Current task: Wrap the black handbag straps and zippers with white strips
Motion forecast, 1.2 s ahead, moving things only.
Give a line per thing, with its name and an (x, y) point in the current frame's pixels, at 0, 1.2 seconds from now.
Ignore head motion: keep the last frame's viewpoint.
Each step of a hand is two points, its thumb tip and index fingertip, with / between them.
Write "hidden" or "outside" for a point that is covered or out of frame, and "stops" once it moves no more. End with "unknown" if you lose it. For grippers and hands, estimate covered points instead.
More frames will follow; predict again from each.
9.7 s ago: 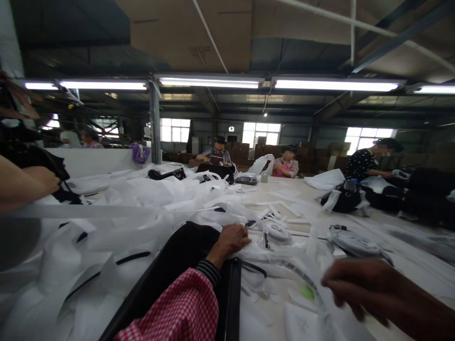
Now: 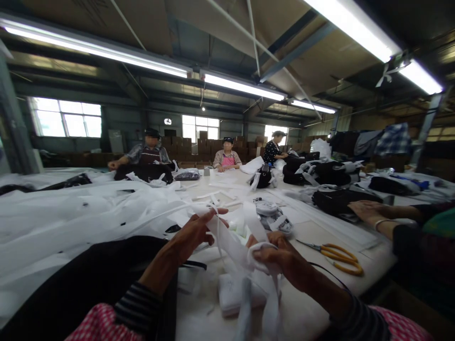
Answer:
long white foam strip: (238, 248) (215, 263)
left hand: (217, 210)/(226, 214) (223, 215)/(214, 203)
right hand: (255, 257)/(257, 265) (231, 257)/(234, 289)

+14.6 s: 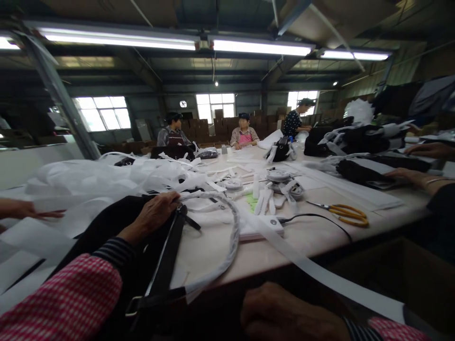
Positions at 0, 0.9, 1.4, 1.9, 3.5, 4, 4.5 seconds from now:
black handbag: (135, 260) (98, 278) (126, 268) (132, 278) (117, 283) (107, 291) (109, 300)
left hand: (180, 202)/(180, 202) (179, 236)/(175, 231) (62, 234)/(64, 213) (161, 231)/(160, 239) (137, 207)/(134, 212) unknown
right hand: (251, 326)/(247, 323) (214, 240)/(213, 218) (201, 238)/(203, 226) (186, 203)/(188, 202) outside (166, 254)/(160, 255) (155, 247)/(156, 248)

